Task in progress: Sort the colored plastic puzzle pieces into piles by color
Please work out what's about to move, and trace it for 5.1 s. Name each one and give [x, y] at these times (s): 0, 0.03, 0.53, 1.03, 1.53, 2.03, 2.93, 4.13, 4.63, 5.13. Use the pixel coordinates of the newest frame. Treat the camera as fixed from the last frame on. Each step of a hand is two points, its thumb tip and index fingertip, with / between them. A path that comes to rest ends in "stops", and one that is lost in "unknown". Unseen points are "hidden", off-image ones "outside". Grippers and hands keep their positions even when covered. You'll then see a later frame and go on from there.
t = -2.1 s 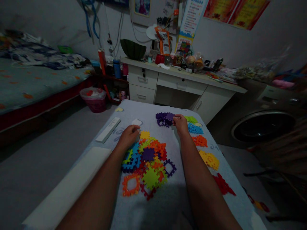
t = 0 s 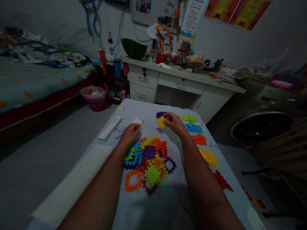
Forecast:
solid yellow puzzle piece: [161, 121] [163, 121] [195, 139] [204, 150] [208, 153] hidden hidden hidden hidden hidden
left hand: [140, 130]/[141, 127] [140, 130]/[141, 127] [140, 131]/[141, 128] [142, 133]/[142, 130] [142, 137]/[140, 134] [142, 134]/[141, 135] [138, 146]/[137, 141] [140, 149]/[138, 144] stops
right hand: [164, 122]/[162, 117] [166, 121]/[165, 117] [198, 137]/[195, 134] [209, 148]/[205, 146] [214, 152]/[211, 149] [192, 150]/[189, 146] [172, 147]/[171, 147] [172, 149]/[170, 147] [165, 155]/[164, 146] [171, 152]/[170, 148]

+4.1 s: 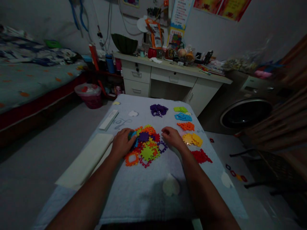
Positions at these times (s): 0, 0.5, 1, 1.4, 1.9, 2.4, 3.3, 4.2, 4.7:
red puzzle piece: [156, 137] [157, 136] [159, 136] [161, 135] [184, 139] [190, 153] hidden hidden hidden
right hand: [163, 134]/[161, 133] [157, 140]/[156, 133] [162, 136]/[161, 133] [164, 135]/[161, 130] [186, 136]/[184, 133] [193, 151]/[191, 152] [172, 153]/[163, 149] unknown

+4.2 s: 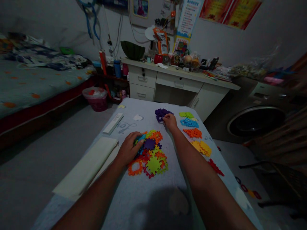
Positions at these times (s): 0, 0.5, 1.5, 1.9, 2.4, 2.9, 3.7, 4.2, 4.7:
orange puzzle piece: [157, 136] [157, 136] [189, 125] [199, 131] hidden hidden hidden hidden hidden
orange puzzle piece: hidden hidden [156, 140] [156, 140] [156, 140] [156, 140] [158, 136] [194, 127] [196, 132]

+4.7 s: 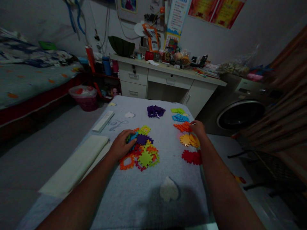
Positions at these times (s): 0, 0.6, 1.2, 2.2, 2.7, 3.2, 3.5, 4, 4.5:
solid purple puzzle piece: [141, 139] [141, 139] [143, 138] [158, 115] hidden hidden hidden hidden hidden
hollow lime green puzzle piece: [145, 130] [145, 130] [145, 130] [145, 130] [145, 130] [144, 130] [145, 130] [171, 106] [175, 109]
left hand: [136, 139]/[136, 134] [135, 139]/[135, 134] [135, 138]/[135, 134] [135, 138]/[135, 134] [130, 133]/[133, 132] [128, 131]/[131, 131] [131, 133]/[132, 132] [133, 135]/[133, 132] [133, 136]/[134, 133]
right hand: [191, 127]/[190, 125] [157, 133]/[155, 131] [144, 144]/[143, 133] [161, 117]/[162, 115] [159, 116]/[158, 114] [147, 130]/[146, 127] [149, 128]/[149, 125] [172, 105]/[175, 103] [179, 109]/[179, 107]

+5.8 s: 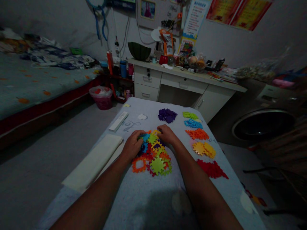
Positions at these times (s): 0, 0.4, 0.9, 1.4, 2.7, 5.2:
hollow yellow puzzle piece: [156, 133] [161, 133] [192, 142] [193, 146] hidden hidden
solid lime green puzzle piece: [157, 165] [157, 165] [157, 165] [157, 165] [158, 150] [194, 115]
left hand: [141, 140]/[146, 134] [143, 140]/[147, 135] [145, 142]/[148, 136] [145, 142]/[147, 136] [148, 141]/[148, 137] [150, 141]/[150, 136]
right hand: [158, 135]/[157, 132] [162, 133]/[162, 130] [195, 140]/[192, 135] [196, 144]/[194, 140] [158, 158]/[157, 144] [198, 111]/[198, 110]

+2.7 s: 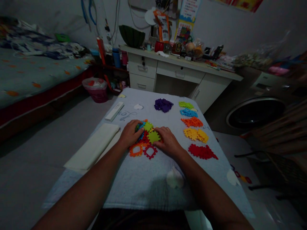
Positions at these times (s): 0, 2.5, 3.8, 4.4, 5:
solid lime green puzzle piece: [153, 137] [189, 105] hidden hidden hidden
hollow lime green puzzle piece: [161, 150] [161, 150] [173, 121] [191, 104] [188, 104]
right hand: [153, 144]/[153, 130] [193, 99]/[193, 99] [174, 121]/[170, 120] [194, 102]/[193, 103] unknown

